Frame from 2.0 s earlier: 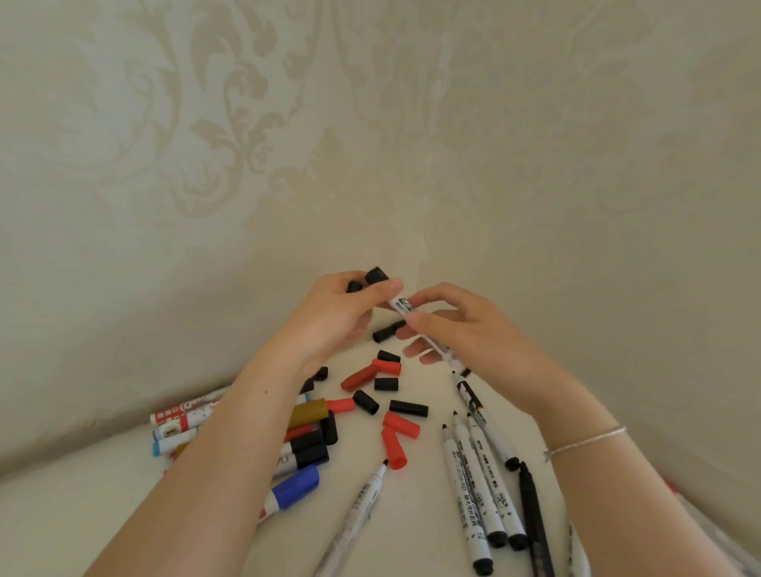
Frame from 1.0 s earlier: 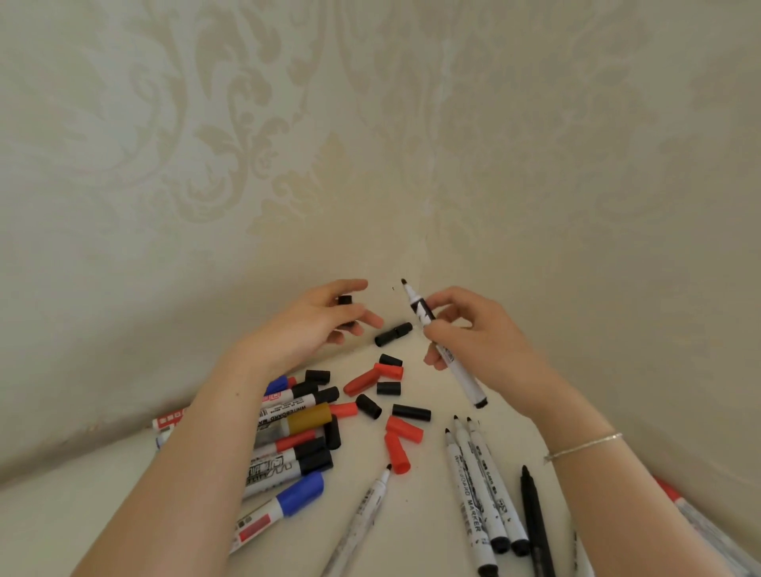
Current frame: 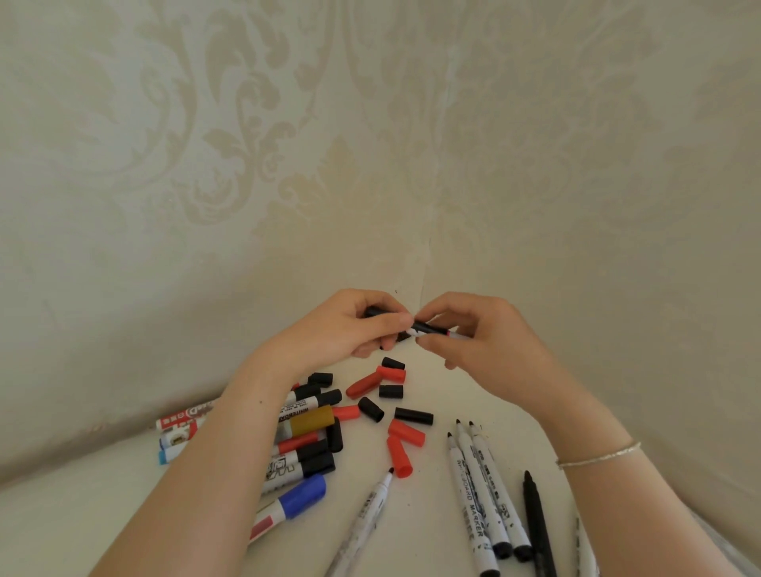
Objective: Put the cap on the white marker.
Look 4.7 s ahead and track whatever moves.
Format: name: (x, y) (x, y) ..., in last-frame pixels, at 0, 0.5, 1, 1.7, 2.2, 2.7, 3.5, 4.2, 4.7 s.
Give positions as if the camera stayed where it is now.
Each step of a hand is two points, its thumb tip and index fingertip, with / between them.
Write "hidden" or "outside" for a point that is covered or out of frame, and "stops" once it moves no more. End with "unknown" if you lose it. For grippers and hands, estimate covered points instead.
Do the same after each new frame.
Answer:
white marker with black band: (438, 331) (447, 326) (365, 318) (282, 413) (260, 428) (260, 428) hidden hidden hidden
black marker cap: (377, 313) (395, 312) (336, 259) (315, 389) (323, 381) (323, 381) (323, 381) (323, 381) hidden
white marker with black print: (501, 490) (501, 490) (501, 490) (491, 477) (479, 362) (476, 339) (460, 338) (464, 341) (447, 333)
black marker cap: (391, 391) (391, 391) (391, 391) (391, 391) (394, 391) (396, 391) (404, 289) (405, 291) (387, 311)
left hand: (413, 319)/(413, 332) (427, 312)/(413, 326) (358, 260)/(354, 260) (332, 378)/(336, 361) (420, 404)/(423, 395) (392, 386)/(390, 380) (411, 302)/(409, 285) (405, 285)/(407, 281) (427, 312)/(422, 330)
right hand: (419, 336)/(413, 327) (416, 327)/(418, 325) (448, 384)/(442, 356) (450, 437)/(452, 409) (453, 324)/(469, 322) (443, 320)/(448, 301) (434, 335)/(429, 305) (442, 340)/(433, 312) (417, 330)/(413, 328)

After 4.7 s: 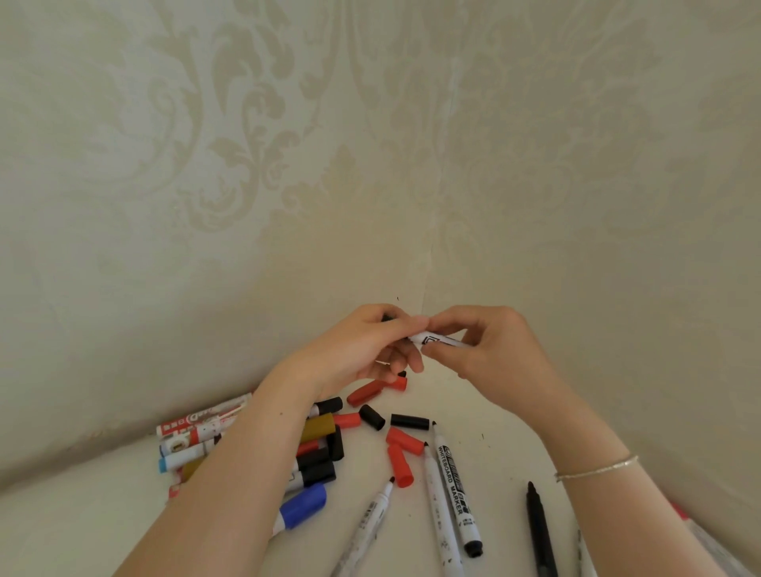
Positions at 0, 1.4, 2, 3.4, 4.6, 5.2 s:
white marker with black print: (449, 343) (436, 432) (501, 449) (450, 432) (477, 416) (475, 417)
black marker cap: (390, 320) (394, 385) (338, 390) (359, 387) (400, 364) (405, 389)
black marker cap: (372, 418) (372, 418) (372, 418) (387, 408) (368, 468) (368, 468)
left hand: (429, 321)/(425, 338) (420, 377)/(383, 436) (365, 398)/(344, 403) (385, 396)/(386, 397) (392, 368)/(399, 367) (407, 396)/(398, 396)
right hand: (419, 339)/(415, 336) (401, 422)/(408, 458) (466, 430)/(478, 450) (425, 417)/(417, 412) (468, 418)/(452, 407) (466, 419)/(451, 404)

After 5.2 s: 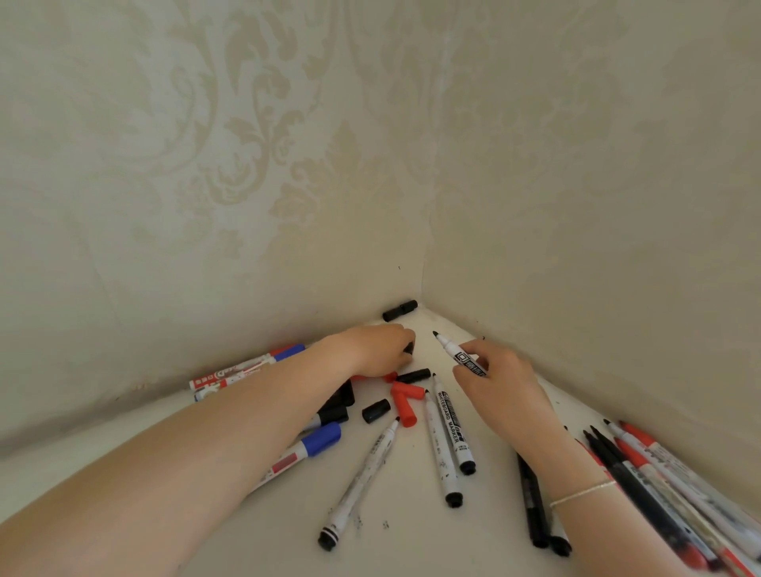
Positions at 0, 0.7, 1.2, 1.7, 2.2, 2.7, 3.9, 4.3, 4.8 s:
white marker with black print: (468, 362) (462, 365) (458, 362) (448, 365) (447, 368) (444, 364) (233, 390) (251, 391) (251, 391)
black marker cap: (408, 347) (383, 319) (365, 298) (393, 310) (402, 319) (400, 312) (318, 352) (332, 354) (377, 348)
black marker cap: hidden (350, 338) (368, 321) (402, 332) (416, 344) (417, 337) (322, 359) (331, 367) (331, 367)
left hand: (410, 352)/(401, 354) (346, 344)/(339, 352) (379, 303)/(383, 307) (418, 313)/(419, 330) (430, 331)/(433, 339) (431, 321)/(434, 330) (315, 361)/(316, 353) (335, 357)/(345, 351) (393, 342)/(394, 360)
right hand: (462, 366)/(448, 355) (459, 367)/(446, 353) (458, 365)/(445, 349) (442, 364)/(434, 344) (437, 361)/(428, 342) (437, 356)/(421, 324) (438, 398)/(454, 390) (419, 397)/(444, 397) (411, 402)/(440, 409)

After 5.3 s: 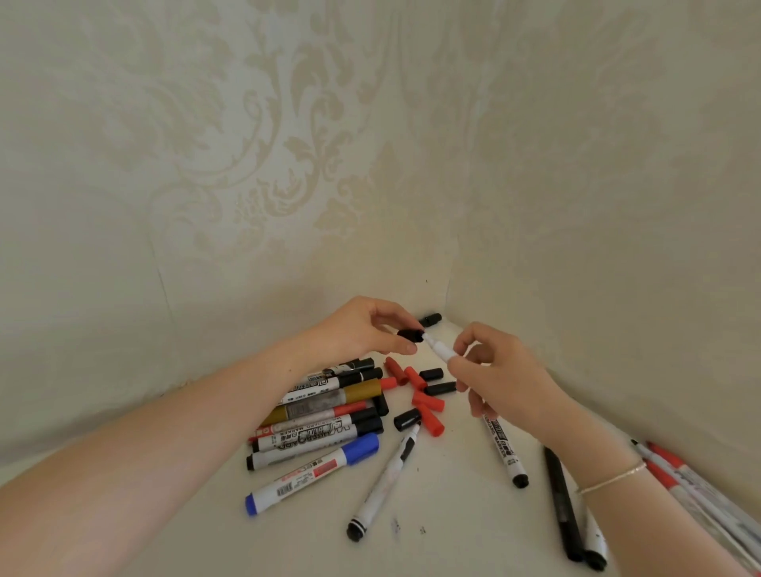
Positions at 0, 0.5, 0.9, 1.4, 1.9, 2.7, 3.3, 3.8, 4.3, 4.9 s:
white marker with faint print: (466, 370) (456, 372) (452, 364) (444, 366) (447, 357) (464, 401) (483, 449) stops
white marker with bold black print: (503, 444) (503, 444) (503, 444) (503, 444) (503, 444) (501, 420) (501, 407) (470, 397) (467, 371) (474, 373)
black marker cap: (410, 335) (407, 347) (413, 350) (411, 353) (420, 342) (392, 343) (426, 354) (424, 358) (429, 332) (420, 325)
left hand: (416, 347)/(423, 330) (416, 359)/(425, 349) (437, 336)/(432, 353) (432, 341)/(424, 351) (441, 328)/(432, 346) (393, 328)/(399, 344) (429, 347)/(436, 349) (426, 349)/(437, 353) (444, 338)/(444, 328) (429, 322)/(428, 322)
right hand: (446, 359)/(453, 362) (434, 365)/(437, 363) (427, 353)/(422, 347) (423, 354)/(424, 352) (434, 350)/(427, 333) (475, 418)/(463, 392) (472, 379)/(476, 369) (449, 385)/(447, 373) (448, 354)/(441, 338) (457, 355)/(446, 336)

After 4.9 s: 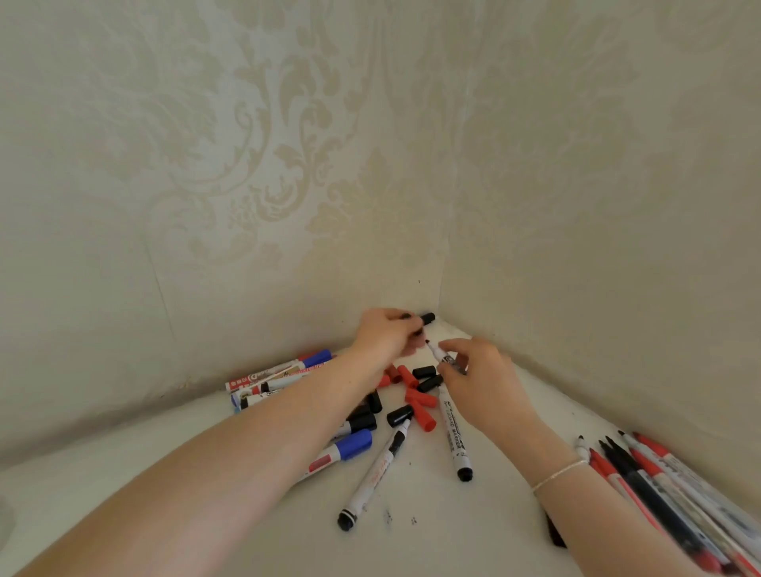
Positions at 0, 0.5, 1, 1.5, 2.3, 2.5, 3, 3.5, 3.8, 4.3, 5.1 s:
white marker with bold black print: (453, 365) (479, 382) (472, 381) (462, 388) (465, 375) (463, 366) (441, 384) (441, 375) (451, 371) stops
black marker cap: (411, 324) (401, 350) (391, 376) (381, 403) (407, 390) (412, 354) (405, 355) (406, 347) (402, 369) (397, 402) (397, 402)
left hand: (419, 321)/(419, 321) (408, 354)/(406, 352) (392, 359)/(389, 359) (383, 384)/(366, 380) (429, 385)/(418, 379) (425, 362)/(426, 350) (416, 370)/(425, 354) (415, 360)/(428, 349) (398, 356)/(402, 351) (371, 373)/(370, 366) (375, 361)/(367, 352)
right hand: (446, 352)/(436, 333) (468, 387)/(472, 380) (457, 382)/(468, 378) (448, 408)/(462, 385) (453, 382)/(459, 368) (454, 372)/(447, 353) (430, 385)/(416, 377) (426, 376)/(414, 339) (442, 374)/(444, 355) stops

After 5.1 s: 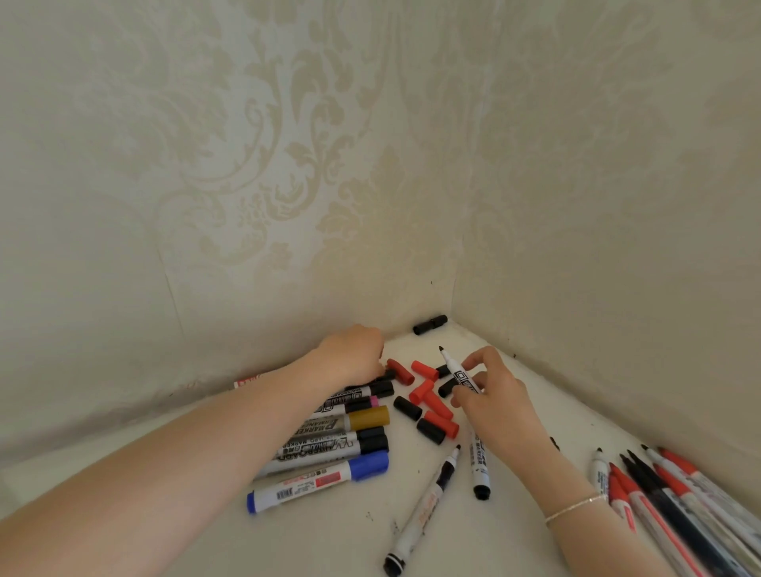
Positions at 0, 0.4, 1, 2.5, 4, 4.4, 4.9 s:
white marker with bold black print: (466, 382) (470, 382) (473, 381) (491, 377) (488, 375) (481, 371) (475, 375)
black marker cap: (444, 371) (444, 371) (444, 371) (454, 364) (449, 341) stops
left hand: (385, 365)/(377, 355) (369, 380)/(384, 365) (427, 419)/(422, 405) (457, 373)/(439, 370) (455, 351)/(454, 340) (449, 354)/(443, 334) (449, 357)/(457, 352)
right hand: (459, 385)/(460, 366) (465, 385)/(464, 369) (472, 388)/(469, 371) (492, 384)/(488, 370) (484, 381)/(483, 366) (474, 375)/(475, 360) (457, 374)/(457, 362)

